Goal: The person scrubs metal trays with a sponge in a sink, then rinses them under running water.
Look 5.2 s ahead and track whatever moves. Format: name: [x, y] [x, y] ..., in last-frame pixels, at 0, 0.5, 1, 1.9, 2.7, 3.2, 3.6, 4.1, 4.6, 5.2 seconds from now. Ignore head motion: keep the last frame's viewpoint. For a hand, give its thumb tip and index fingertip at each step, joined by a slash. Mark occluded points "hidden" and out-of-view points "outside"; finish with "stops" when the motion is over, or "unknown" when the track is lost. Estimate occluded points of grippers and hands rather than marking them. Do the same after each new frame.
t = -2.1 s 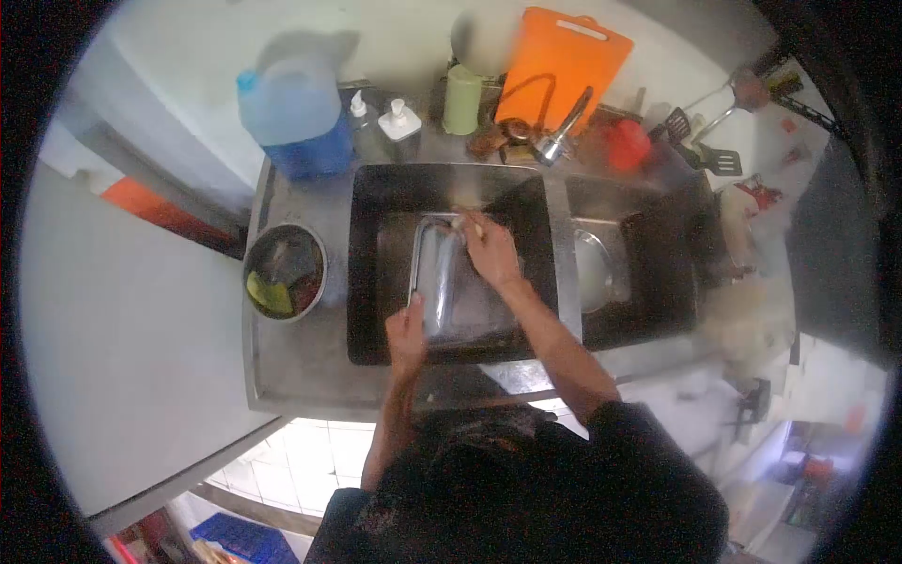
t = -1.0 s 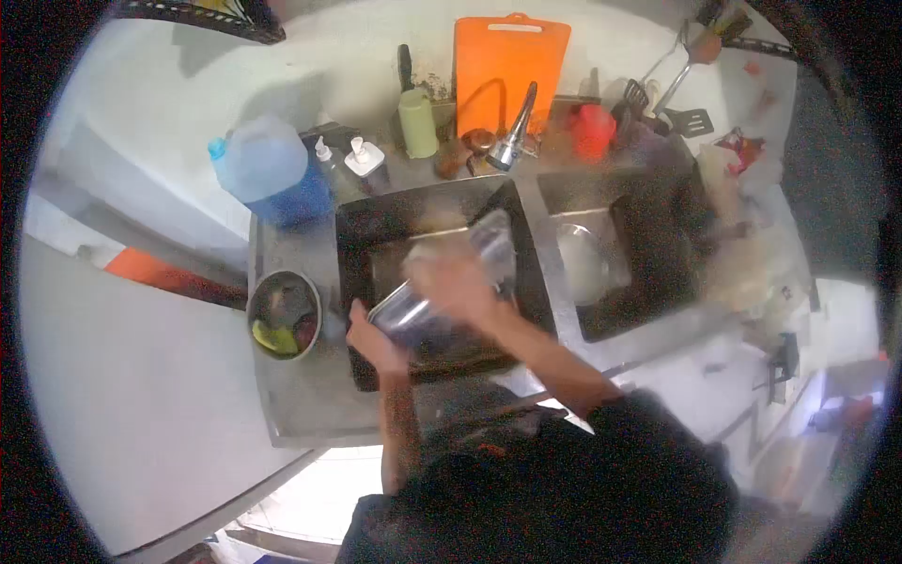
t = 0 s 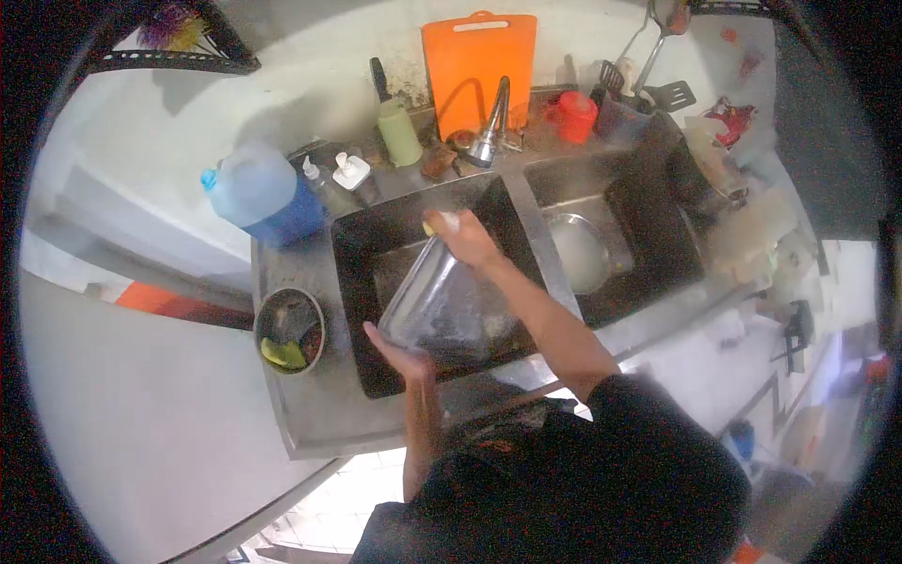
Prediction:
rectangular metal tray: [445, 302] [438, 302] [441, 298] [468, 291] [434, 294] [439, 298] [463, 295] [446, 281] [430, 295] [443, 282]
yellow sponge: [430, 226] hidden hidden [517, 204] [479, 300] [465, 212] [409, 290] [444, 343] [293, 316] [293, 316]
left hand: [373, 324]/[385, 308] [363, 316]/[384, 327] [362, 318]/[388, 316] [407, 343]/[408, 334] [388, 329]/[383, 319] [396, 329]/[399, 320] [416, 344]/[406, 327] [402, 322]/[400, 313] [381, 323]/[391, 324] [387, 310]/[401, 316]
right hand: [429, 213]/[435, 226] [463, 223]/[466, 223] [447, 258]/[443, 243] [514, 188]/[503, 203] [481, 302]/[476, 301] [453, 226]/[450, 214] [427, 281]/[410, 274] [422, 333]/[421, 319] [445, 211]/[442, 208] [523, 140]/[509, 143]

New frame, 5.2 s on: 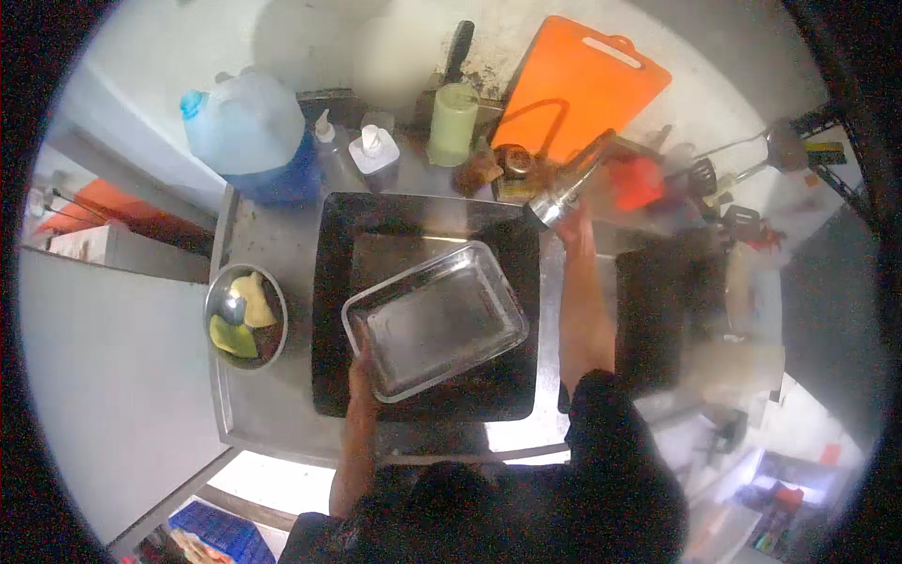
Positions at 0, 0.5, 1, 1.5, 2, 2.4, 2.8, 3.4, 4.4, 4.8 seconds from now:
rectangular metal tray: [435, 320] [415, 314] [425, 302] [443, 304] [475, 324] [453, 340] [394, 363] [390, 303] [474, 295] [472, 321]
left hand: [365, 337]/[376, 338] [351, 350]/[357, 336] [407, 328]/[385, 302] [447, 344]/[440, 309] [420, 341]/[407, 308] [392, 362]/[386, 346] [356, 402]/[330, 378] [362, 378]/[322, 357] [406, 316]/[398, 307] [393, 298]/[404, 306]
right hand: [582, 192]/[564, 185] [499, 265]/[495, 256] [484, 331]/[484, 326] [497, 343]/[495, 341] [535, 357]/[539, 342] [521, 342]/[532, 317] [457, 360]/[467, 335] [436, 320]/[437, 309] [532, 337]/[529, 328] [533, 365]/[528, 353]

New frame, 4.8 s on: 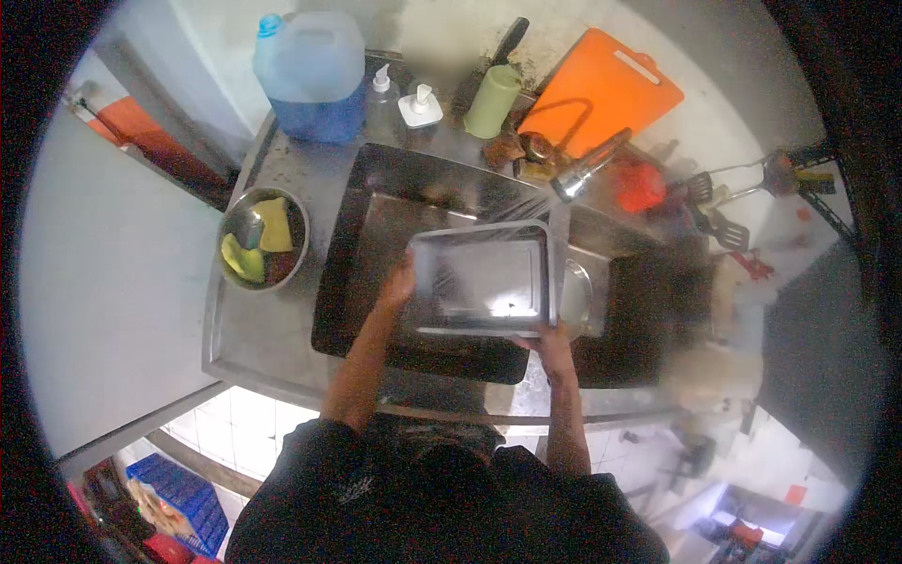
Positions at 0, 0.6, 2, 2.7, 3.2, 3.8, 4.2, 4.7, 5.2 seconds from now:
rectangular metal tray: [481, 279] [440, 251] [492, 267] [448, 284] [493, 257] [487, 274] [451, 270] [449, 265] [413, 257]
left hand: [408, 248]/[414, 260] [405, 257]/[416, 255] [411, 246]/[415, 245] [490, 239]/[485, 235] [500, 262]/[506, 232] [404, 238]/[413, 243] [382, 270]/[389, 254] [398, 292]/[388, 257] [365, 294]/[348, 251]
right hand: [534, 325]/[529, 315] [519, 278]/[505, 270] [563, 311]/[545, 293] [525, 259]/[531, 256] [572, 277]/[553, 271] [573, 296]/[558, 285] [506, 263]/[505, 260] [450, 254]/[457, 225] [471, 295]/[473, 271]

